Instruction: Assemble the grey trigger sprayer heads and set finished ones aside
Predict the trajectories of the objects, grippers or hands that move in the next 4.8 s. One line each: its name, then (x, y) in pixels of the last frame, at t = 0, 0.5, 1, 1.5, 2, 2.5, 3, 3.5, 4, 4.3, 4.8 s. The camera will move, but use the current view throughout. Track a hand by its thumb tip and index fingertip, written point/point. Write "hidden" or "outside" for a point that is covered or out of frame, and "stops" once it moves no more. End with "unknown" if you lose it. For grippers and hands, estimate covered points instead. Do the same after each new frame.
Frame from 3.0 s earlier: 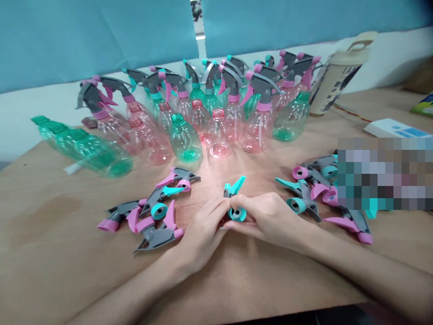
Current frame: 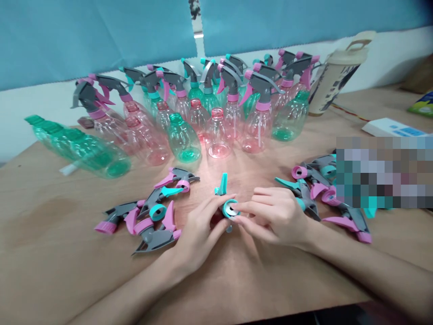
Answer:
grey sprayer head with teal trigger and collar: (227, 202) (227, 202) (227, 201) (228, 203) (226, 200) (226, 199) (224, 196) (225, 199) (216, 193) (221, 191) (282, 173)
small white gasket ring: (231, 209) (234, 209) (231, 209) (233, 212) (232, 212) (231, 212) (229, 208) (230, 212) (225, 204) (249, 198) (297, 186)
left hand: (229, 216)/(236, 199) (230, 217)/(237, 200) (231, 218)/(237, 201) (231, 219)/(237, 203) (230, 217)/(236, 203) (228, 216)/(236, 201) (226, 212)/(234, 198) (229, 215)/(238, 202) (227, 208)/(228, 190) (226, 208)/(233, 197) (290, 191)/(305, 175)
right hand: (237, 219)/(235, 214) (237, 224)/(240, 222) (240, 213)/(234, 208) (243, 216)/(236, 208) (245, 213)/(235, 205) (237, 213)/(231, 206) (240, 211)/(231, 203) (236, 214)/(230, 210) (239, 210)/(231, 208) (236, 213)/(233, 215) (355, 227)/(336, 221)

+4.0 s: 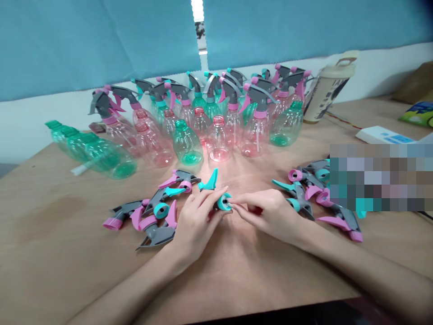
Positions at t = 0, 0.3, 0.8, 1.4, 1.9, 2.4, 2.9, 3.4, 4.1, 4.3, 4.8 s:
grey sprayer head with teal trigger and collar: (216, 194) (221, 193) (278, 175) (288, 184) (320, 186) stops
grey sprayer head with pink trigger and collar: (158, 234) (158, 234) (158, 234) (158, 234) (158, 234) (158, 234) (163, 249) (191, 247) (217, 202) (215, 202) (213, 202)
small white gasket ring: (225, 202) (247, 196) (291, 185) hidden hidden hidden hidden hidden hidden hidden hidden
small white gasket ring: hidden hidden hidden hidden hidden hidden hidden (189, 250) (222, 206) (220, 206) (218, 205)
left hand: (227, 206)/(228, 189) (226, 207)/(232, 196) (285, 191)/(297, 175) (295, 189)/(313, 182) (173, 187)/(178, 182) (139, 233)/(130, 242) (150, 251)/(150, 246) (196, 263)/(195, 247) (225, 209)/(219, 206) stops
right hand: (238, 208)/(230, 206) (235, 211)/(232, 212) (340, 220)/(323, 215) (365, 234)/(349, 229) (239, 219)/(234, 217) (169, 227)/(185, 222) (157, 249)/(173, 226) (196, 252)/(202, 237) (236, 198)/(234, 185) (230, 222)/(224, 216) (226, 237)/(216, 201)

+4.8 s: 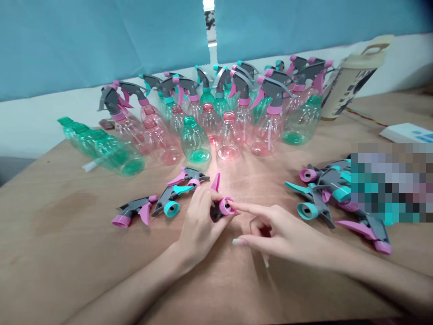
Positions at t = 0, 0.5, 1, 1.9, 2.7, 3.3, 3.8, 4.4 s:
grey sprayer head with pink trigger and collar: (222, 202) (227, 205) (232, 208) (239, 215) (239, 216) (235, 211) stops
small white gasket ring: (227, 206) (231, 211) (234, 216) (240, 223) (242, 223) (243, 213) (238, 219) (238, 219)
left hand: (232, 208)/(226, 206) (233, 214)/(230, 208) (235, 217)/(234, 213) (238, 226)/(239, 225) (247, 231)/(243, 223) (249, 233)/(242, 214) (247, 230)/(240, 215) (242, 226)/(239, 212)
right hand: (238, 241)/(225, 202) (237, 227)/(229, 208) (238, 226)/(233, 214) (243, 234)/(234, 225) (249, 224)/(238, 225) (255, 221)/(248, 219) (248, 226)/(245, 226) (248, 223)/(244, 220)

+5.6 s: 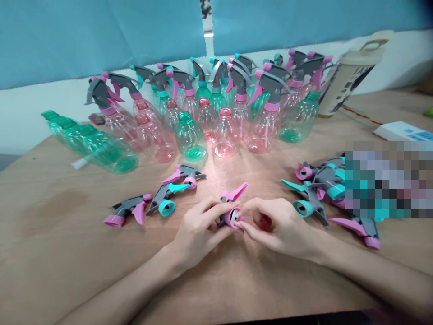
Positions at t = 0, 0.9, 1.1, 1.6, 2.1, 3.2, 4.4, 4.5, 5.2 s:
grey sprayer head with pink trigger and collar: (231, 210) (232, 211) (231, 210) (230, 210) (229, 209) hidden (267, 251) (263, 248) (294, 253)
small white gasket ring: (235, 218) (235, 218) (235, 220) (235, 217) (234, 216) hidden (288, 277) (284, 277) (311, 271)
right hand: (242, 226)/(241, 223) (241, 223)/(236, 217) (244, 224)/(233, 220) (243, 223)/(235, 216) (241, 221)/(236, 213) (284, 309)/(264, 290) (313, 284)/(300, 286) (316, 289)/(299, 291) (304, 286)/(299, 258)

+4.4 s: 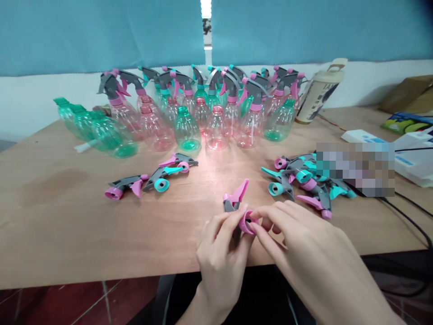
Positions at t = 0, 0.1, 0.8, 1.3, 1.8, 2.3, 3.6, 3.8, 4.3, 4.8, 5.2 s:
grey sprayer head with pink trigger and collar: (241, 215) (238, 213) (257, 214) (299, 164) (290, 168) hidden (288, 170) stops
grey sprayer head with teal trigger and collar: (161, 177) (161, 177) (161, 177) (161, 177) (161, 177) (161, 177) (195, 200) (204, 187) (215, 177) stops
small white gasket ring: (250, 222) (246, 220) (266, 216) hidden hidden hidden hidden hidden hidden hidden hidden
small white gasket ring: hidden hidden hidden hidden hidden hidden (201, 205) (209, 190) (220, 181) stops
left hand: (245, 224)/(249, 211) (241, 223)/(244, 209) (254, 219)/(258, 198) (262, 218)/(257, 189) (252, 223)/(251, 198) (197, 219)/(197, 196) (197, 212)/(199, 203) (207, 199)/(210, 186) (222, 185)/(224, 178) (215, 188)/(219, 180) (218, 188)/(224, 177)
right hand: (265, 222)/(258, 229) (265, 221)/(256, 230) (260, 226)/(259, 208) (318, 169)/(313, 158) (293, 186)/(289, 177) (264, 180)/(267, 163) (214, 191)/(209, 191) (223, 183)/(221, 184) (230, 180)/(228, 179) (226, 190)/(218, 181) (223, 193)/(218, 181)

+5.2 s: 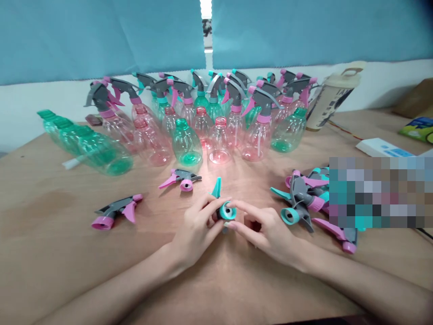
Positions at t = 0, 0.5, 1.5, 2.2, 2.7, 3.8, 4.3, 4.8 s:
grey sprayer head with teal trigger and collar: (223, 206) (228, 207) (232, 211) (231, 208) (229, 206) (232, 211) stops
small white gasket ring: (228, 211) (231, 215) (235, 218) (241, 220) (238, 215) (238, 220) stops
left hand: (225, 216)/(233, 203) (226, 218)/(237, 207) (230, 221)/(238, 215) (227, 219)/(239, 208) (227, 218)/(237, 209) (229, 223)/(238, 210) stops
right hand: (232, 226)/(224, 207) (234, 229)/(227, 214) (233, 231)/(228, 219) (232, 230)/(238, 231) (235, 222)/(242, 219) (243, 217)/(240, 222) (241, 222)/(244, 212) (247, 226)/(247, 221)

